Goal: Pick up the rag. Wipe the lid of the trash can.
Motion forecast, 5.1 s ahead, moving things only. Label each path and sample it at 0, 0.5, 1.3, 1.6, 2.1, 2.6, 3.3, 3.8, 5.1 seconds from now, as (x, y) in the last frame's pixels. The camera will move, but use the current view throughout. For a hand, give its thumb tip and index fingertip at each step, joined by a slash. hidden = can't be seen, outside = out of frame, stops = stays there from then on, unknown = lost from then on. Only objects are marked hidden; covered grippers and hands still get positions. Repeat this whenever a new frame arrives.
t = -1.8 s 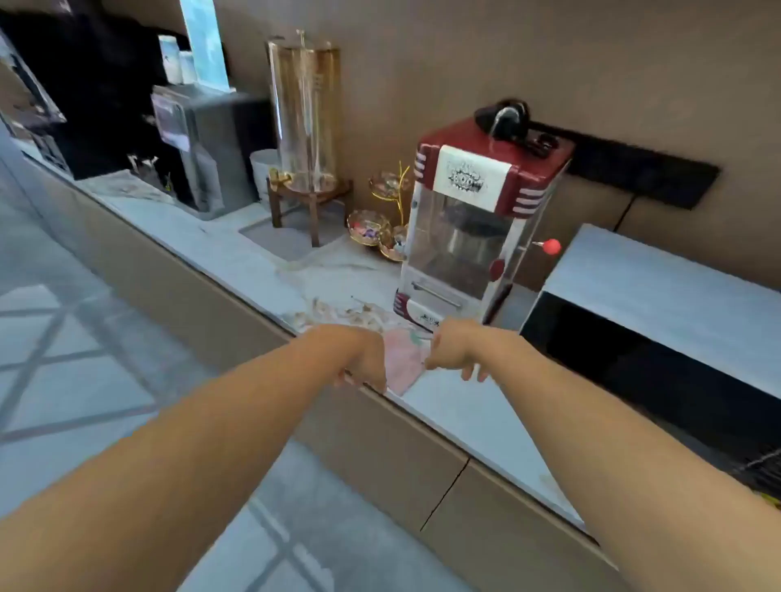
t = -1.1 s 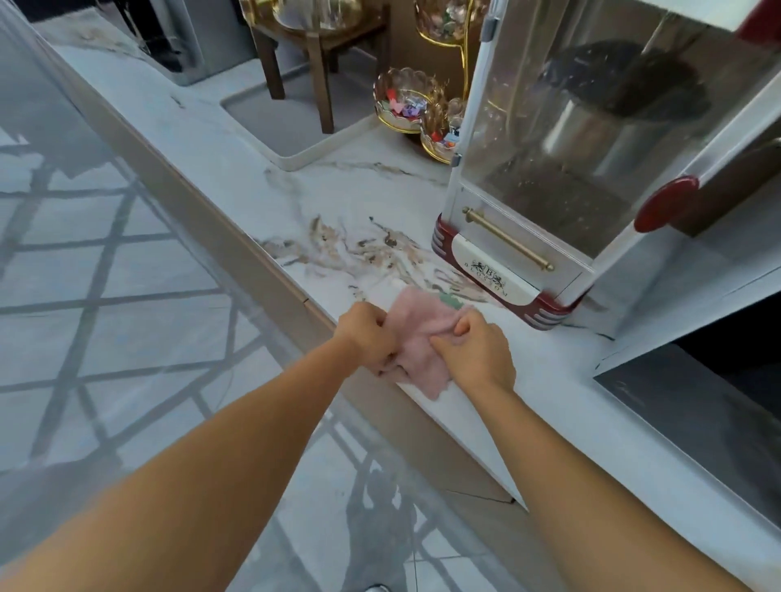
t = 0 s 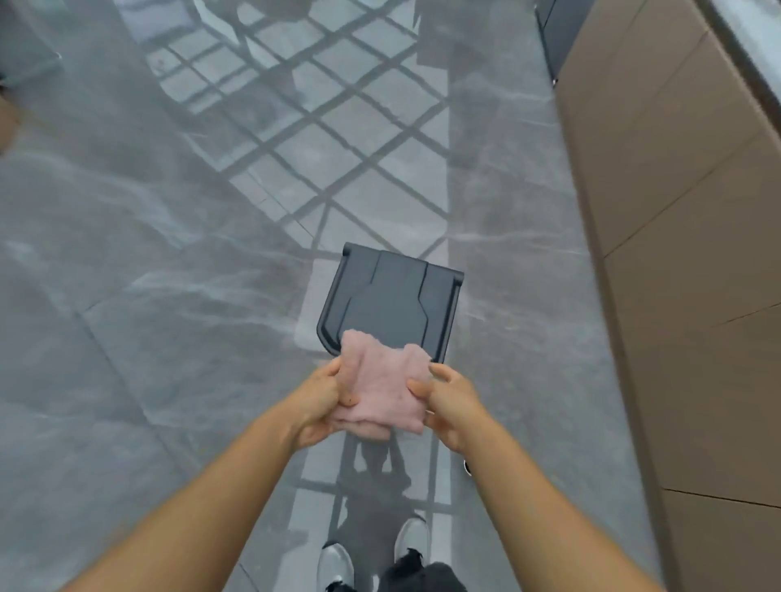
pink and green rag: (381, 385) (412, 317) (351, 287) (397, 256) (374, 259) (382, 274) (406, 331) (426, 284) (411, 351)
left hand: (347, 408)/(376, 369) (387, 319)/(389, 298) (371, 338)/(345, 314) (370, 329)/(340, 313) (362, 341)/(326, 308) (361, 340)/(337, 306) (381, 284)/(379, 272) (388, 294)/(378, 275) (389, 294)/(380, 275)
right hand: (407, 390)/(414, 372) (430, 332)/(444, 312) (331, 304)/(330, 290) (379, 257)/(389, 242) (357, 263)/(360, 246) (361, 283)/(368, 265) (384, 337)/(396, 314) (415, 289)/(427, 271) (400, 364)/(418, 344)

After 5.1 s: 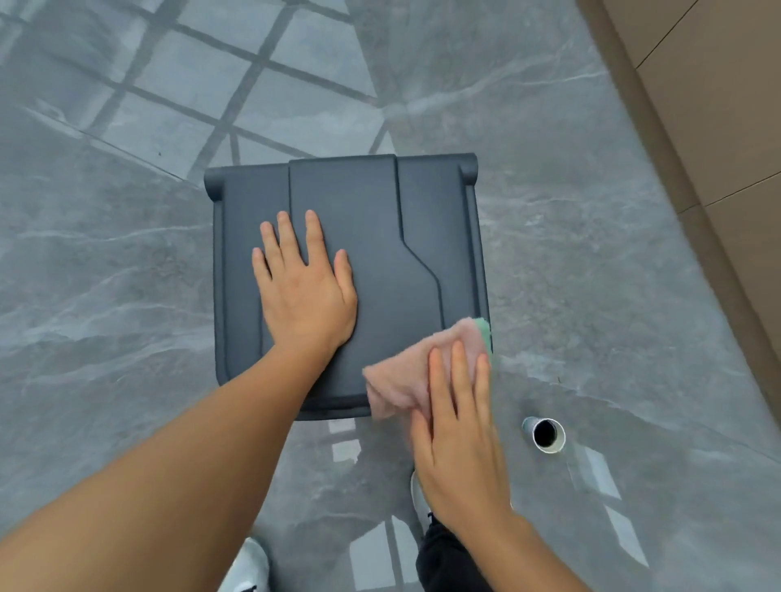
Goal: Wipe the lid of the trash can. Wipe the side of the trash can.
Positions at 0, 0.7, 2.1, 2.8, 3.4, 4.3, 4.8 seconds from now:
pink and green rag: (430, 370) (416, 303) (408, 336) (462, 292) (383, 330) (370, 289) (383, 282)
white pedal trash can with dark gray lid: (349, 283) (335, 253) (368, 258) (413, 216) (400, 243) (406, 253) (405, 254)
left hand: (337, 254)/(304, 217) (330, 363)/(321, 276) (331, 307)/(363, 242) (408, 239)/(437, 210) (419, 232)/(455, 207) (424, 271)/(464, 219) (424, 274)/(465, 222)
right hand: (417, 407)/(438, 348) (377, 309)/(408, 272) (403, 338)/(447, 313) (446, 297)/(485, 287) (390, 339)/(412, 309) (366, 276)/(403, 295) (379, 272)/(405, 288)

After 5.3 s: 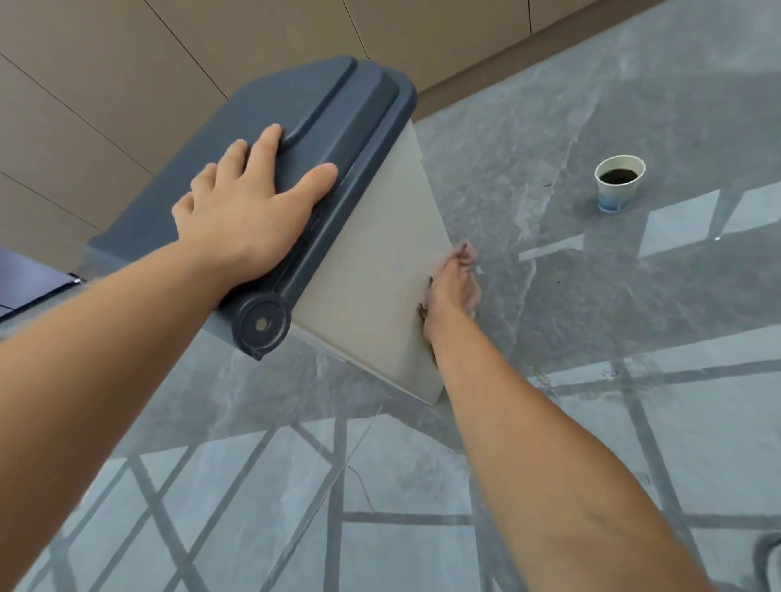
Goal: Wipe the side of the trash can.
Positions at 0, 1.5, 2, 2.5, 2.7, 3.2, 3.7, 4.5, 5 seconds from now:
pink and green rag: (459, 278) (351, 284) (411, 353) (487, 306) (521, 262) (540, 286) (591, 224) (525, 303) (538, 171)
white pedal trash can with dark gray lid: (311, 232) (306, 231) (311, 242) (340, 224) (392, 216) (386, 201) (402, 223) (416, 234) (411, 243)
left hand: (327, 163)/(278, 123) (328, 162)/(275, 122) (326, 162)/(274, 129) (386, 118)/(354, 114) (466, 46)/(418, 73) (452, 172)/(447, 53) (553, 70)/(493, 1) (568, 5)/outside (548, 10)/(498, 41)
right hand: (458, 263)/(442, 260) (321, 300)/(361, 241) (394, 383)/(418, 329) (482, 282)/(462, 271) (523, 245)/(501, 224) (532, 266)/(512, 228) (597, 204)/(580, 172) (524, 284)/(516, 290) (511, 185)/(538, 147)

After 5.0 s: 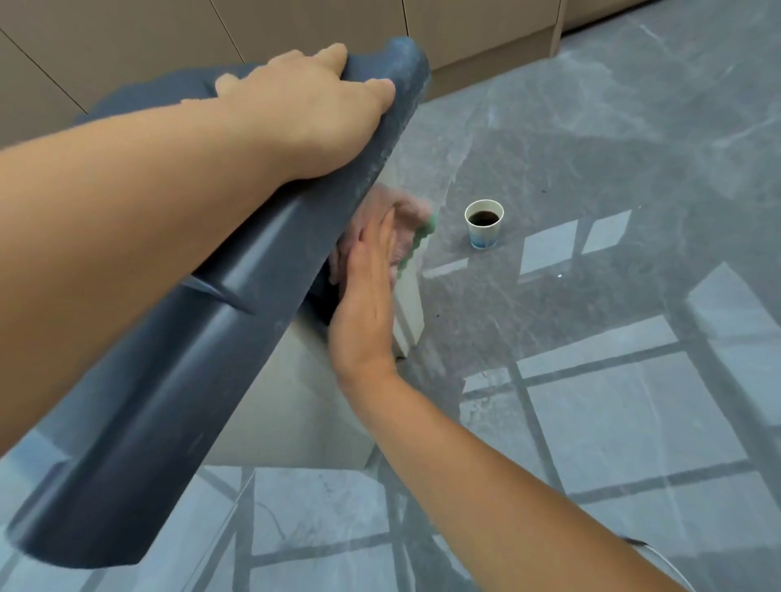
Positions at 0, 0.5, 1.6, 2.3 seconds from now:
pink and green rag: (384, 229) (430, 297) (384, 254) (397, 313)
white pedal trash can with dark gray lid: (250, 305) (259, 292) (272, 284) (229, 300)
left hand: (368, 83)/(334, 100) (379, 79)/(345, 63) (354, 18)/(343, 48) (269, 296)/(285, 160)
right hand: (357, 244)/(385, 205) (427, 253)/(417, 250) (369, 300)/(356, 262) (436, 274)/(388, 265)

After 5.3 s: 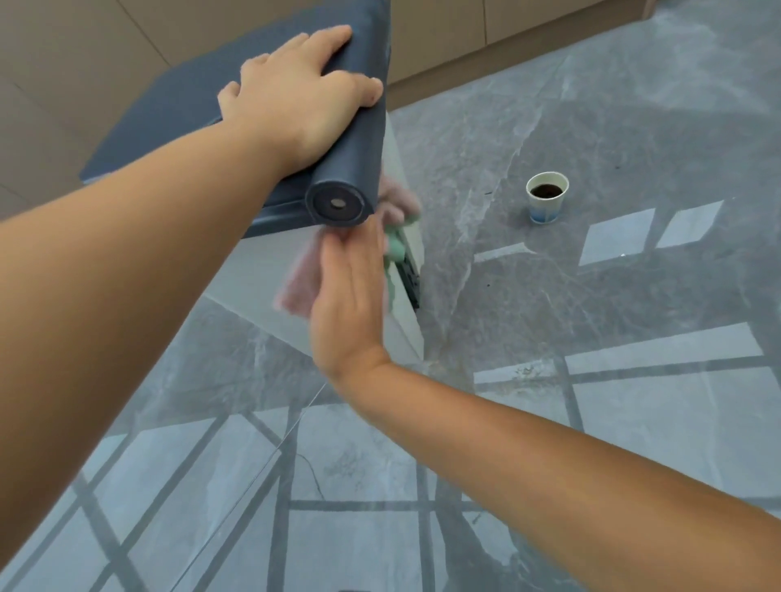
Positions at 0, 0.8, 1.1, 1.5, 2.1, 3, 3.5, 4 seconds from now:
pink and green rag: (354, 250) (395, 286) (411, 273) (428, 255) (405, 270) (433, 193) (409, 188) (381, 271)
white pedal trash can with dark gray lid: (287, 201) (301, 207) (308, 211) (302, 223) (277, 207) (287, 217) (269, 244) (265, 242)
left hand: (369, 76)/(348, 21) (385, 61)/(361, 15) (379, 46)/(343, 12) (348, 121)/(335, 65) (235, 243)/(175, 139) (327, 196)/(236, 141) (271, 97)/(251, 142) (288, 112)/(265, 121)
right hand: (325, 243)/(357, 205) (373, 315)/(393, 257) (418, 284)/(401, 256) (429, 230)/(416, 234) (378, 274)/(374, 232) (401, 178)/(411, 145) (450, 162)/(415, 176) (355, 218)/(365, 211)

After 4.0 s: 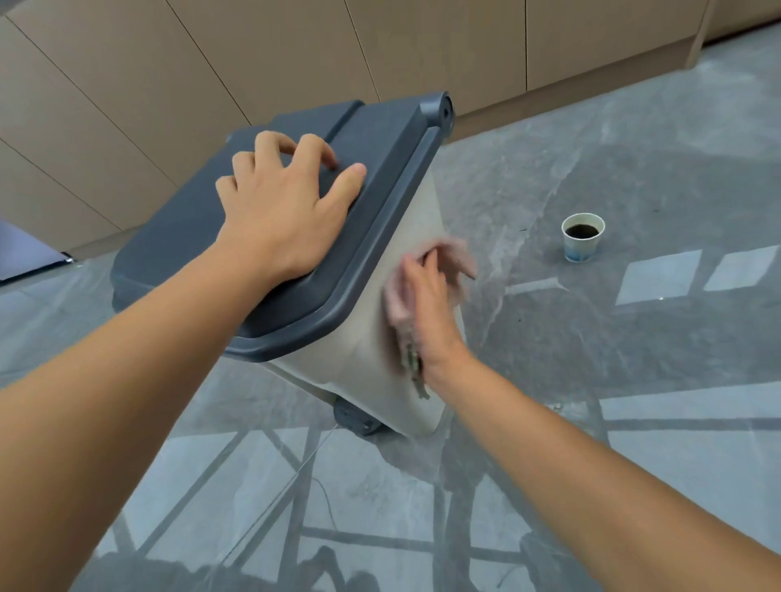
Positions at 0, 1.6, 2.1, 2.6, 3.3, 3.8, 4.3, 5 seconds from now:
pink and green rag: (421, 299) hidden (427, 240) (400, 395) (414, 340) (424, 346) (406, 365) (404, 312)
left hand: (355, 162)/(333, 167) (355, 169)/(336, 158) (356, 167)/(335, 150) (355, 169)/(336, 152) stops

